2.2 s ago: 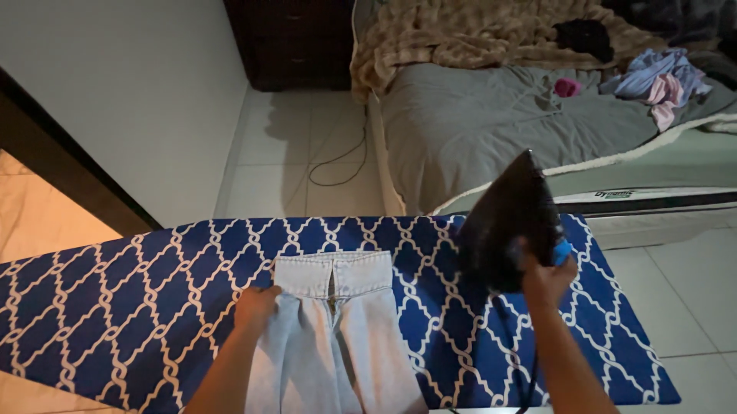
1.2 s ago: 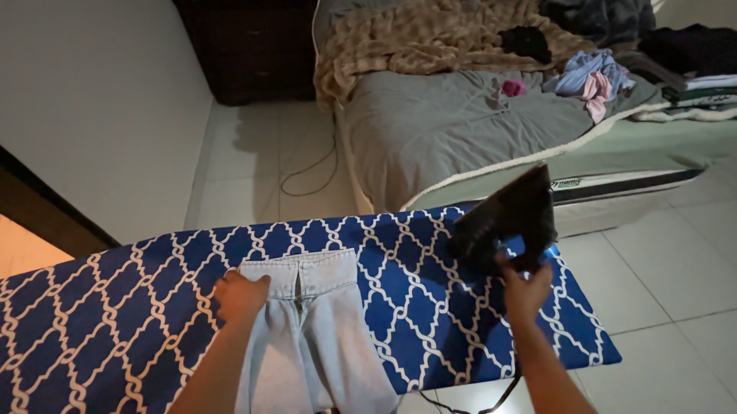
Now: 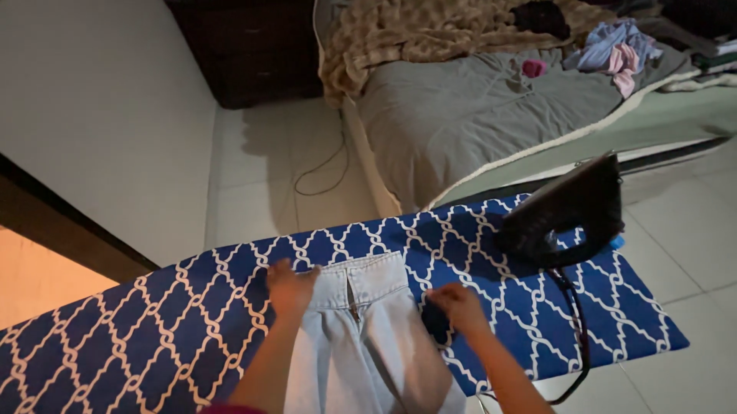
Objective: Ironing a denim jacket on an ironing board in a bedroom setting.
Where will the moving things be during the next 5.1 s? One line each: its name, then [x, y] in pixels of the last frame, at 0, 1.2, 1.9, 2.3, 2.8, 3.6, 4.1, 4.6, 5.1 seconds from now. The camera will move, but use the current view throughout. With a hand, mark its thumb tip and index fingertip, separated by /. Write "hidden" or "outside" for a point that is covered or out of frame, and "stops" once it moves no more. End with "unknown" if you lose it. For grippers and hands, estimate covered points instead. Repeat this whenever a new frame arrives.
light blue denim jacket: [366, 343] [370, 358] [325, 309] [215, 302] [278, 321] [279, 312] [275, 311] [271, 306] [259, 313]
left hand: [321, 272]/[289, 261] [302, 317]/[311, 324] [215, 266]/[207, 259] [110, 215]/[84, 195] [274, 229]/[287, 205] [229, 224]/[239, 216] [205, 197]/[198, 204] [193, 197]/[185, 209] [157, 207]/[154, 212]
right hand: [430, 294]/[433, 295] [417, 305]/[428, 300] [391, 239]/[410, 246] [327, 266]/[312, 255] [296, 234]/[293, 237] [357, 289]/[357, 288] [410, 293]/[406, 277] [388, 261]/[396, 272] [435, 293]/[396, 275]

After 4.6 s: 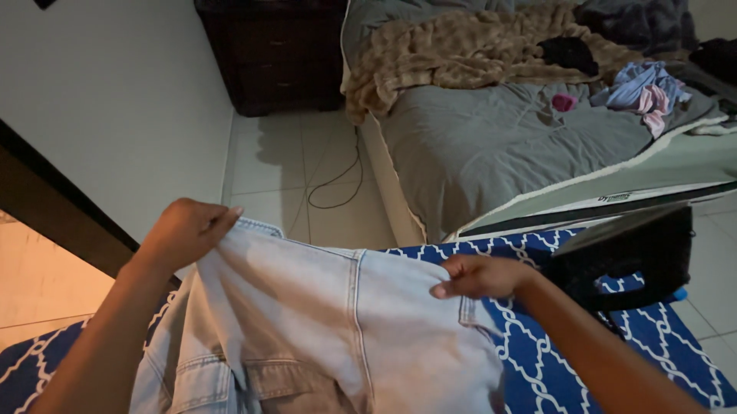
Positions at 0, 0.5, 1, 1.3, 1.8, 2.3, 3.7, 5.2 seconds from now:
light blue denim jacket: [311, 334] [299, 341] [287, 322] [283, 330] [287, 331] [304, 332] [264, 336] [241, 333]
left hand: [237, 211]/[224, 222] [196, 219]/[189, 223] [201, 231]/[199, 224] [193, 274]/[164, 255] [159, 326]/[159, 354] [192, 328]/[206, 344] [157, 261]/[131, 235] [379, 333]/[368, 299]
right hand: [435, 294]/[441, 305] [489, 333]/[440, 308] [484, 264]/[481, 251] [481, 288]/[487, 275] [375, 288]/[380, 276] [357, 302]/[376, 295] [365, 305]/[383, 303] [479, 337]/[487, 327]

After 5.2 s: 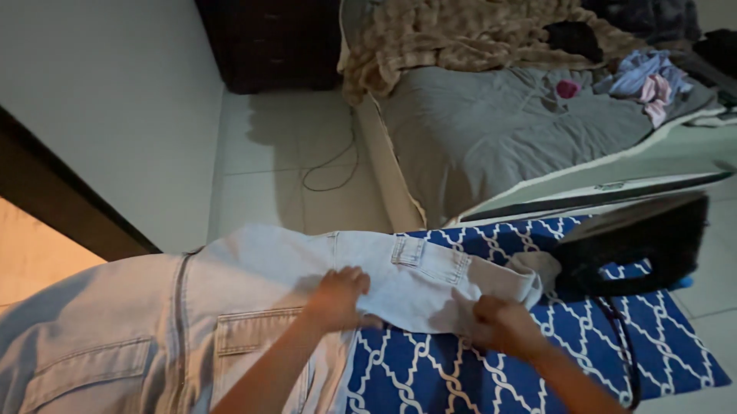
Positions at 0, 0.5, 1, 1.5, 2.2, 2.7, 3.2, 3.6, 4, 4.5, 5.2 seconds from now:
black steam iron: [634, 247] [634, 247] [634, 247] [634, 247] [634, 247] [634, 247] [634, 247] [629, 257] [628, 252] [605, 258] [553, 342]
light blue denim jacket: [230, 328] [225, 322] [221, 328] [223, 310] [221, 315] [229, 319] [213, 336] stops
left hand: [374, 329]/[363, 294] [324, 348]/[329, 331] [339, 273]/[350, 270] [313, 264]/[314, 255] [379, 269]/[381, 255] [494, 321]/[511, 302] [431, 298]/[434, 282] [404, 294]/[407, 280] [371, 274]/[372, 265] [349, 296]/[348, 293] [343, 305]/[341, 302]
right hand: [475, 333]/[484, 322] [495, 330]/[480, 317] [530, 314]/[507, 303] [559, 346]/[545, 327] [546, 327]/[550, 312] [549, 320]/[547, 307] [569, 301]/[600, 311] [598, 286]/[603, 281] [593, 272]/[597, 263] [568, 248]/[584, 240] [491, 311]/[501, 289]

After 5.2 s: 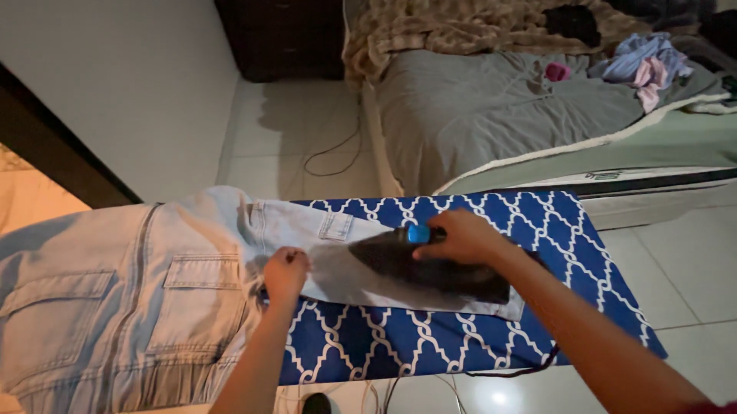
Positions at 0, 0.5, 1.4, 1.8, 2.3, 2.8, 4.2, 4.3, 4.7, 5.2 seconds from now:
black steam iron: [432, 265] [400, 269] [336, 262] [376, 264] [326, 261] [328, 270] [367, 267] [349, 268] [333, 266] [417, 268]
left hand: [301, 256]/[301, 255] [301, 271]/[297, 276] [272, 287]/[264, 291] [274, 280]/[274, 296] [265, 284]/[271, 294] [261, 285]/[264, 288] [254, 288]/[261, 294] [255, 289]/[259, 295] [257, 283]/[248, 282] [252, 281]/[252, 288]
right hand: [417, 257]/[435, 241] [388, 265]/[406, 251] [314, 259]/[329, 243] [367, 272]/[374, 253] [312, 266]/[324, 247] [302, 263]/[331, 260] [341, 239]/[345, 259] [320, 237]/[330, 262] [301, 235]/[313, 258] [392, 235]/[406, 256]

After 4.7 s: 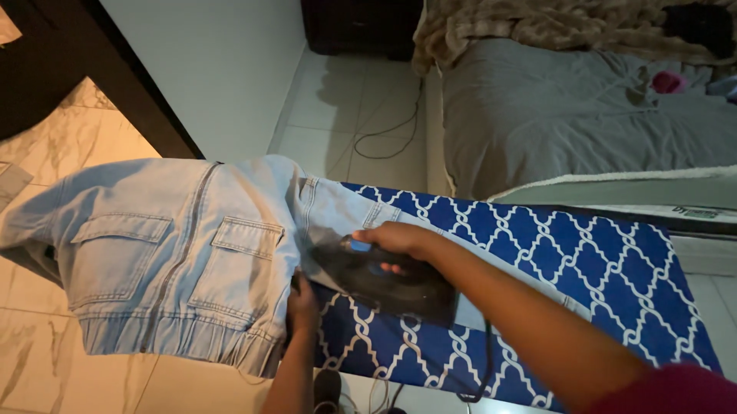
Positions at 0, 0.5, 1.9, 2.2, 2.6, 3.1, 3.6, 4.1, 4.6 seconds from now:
black steam iron: [388, 277] [479, 297] [451, 292] [513, 304] [518, 315] [504, 311] [461, 293] [486, 336] [498, 323]
left hand: [299, 269]/[289, 265] [294, 266]/[292, 272] [303, 261]/[302, 275] [335, 279]/[326, 297] [375, 239]/[370, 226] [399, 278]/[408, 244] stops
right hand: [355, 234]/[362, 259] [450, 251]/[460, 276] [425, 245]/[442, 273] [485, 257]/[501, 286] [496, 265]/[511, 299] [493, 261]/[500, 296] [479, 237]/[461, 258] [535, 288]/[502, 310] [560, 274]/[528, 288]

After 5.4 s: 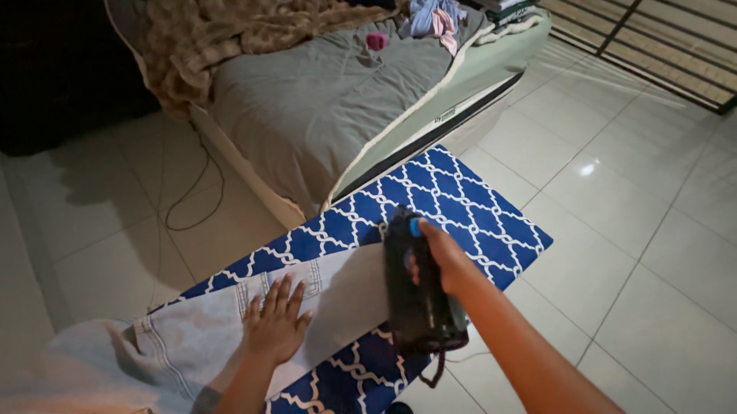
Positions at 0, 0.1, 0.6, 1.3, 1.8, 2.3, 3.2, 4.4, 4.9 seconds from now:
black steam iron: [421, 282] [431, 288] [454, 284] [459, 298] [453, 283] [428, 317] [405, 272] [402, 291] [372, 303]
right hand: [424, 220]/[413, 251] [432, 221]/[421, 252] [466, 228]/[451, 255] [458, 241]/[453, 271] [454, 219]/[449, 250] [415, 257]/[415, 292] [404, 205]/[396, 232] [387, 234]/[393, 267] [349, 245]/[348, 277]

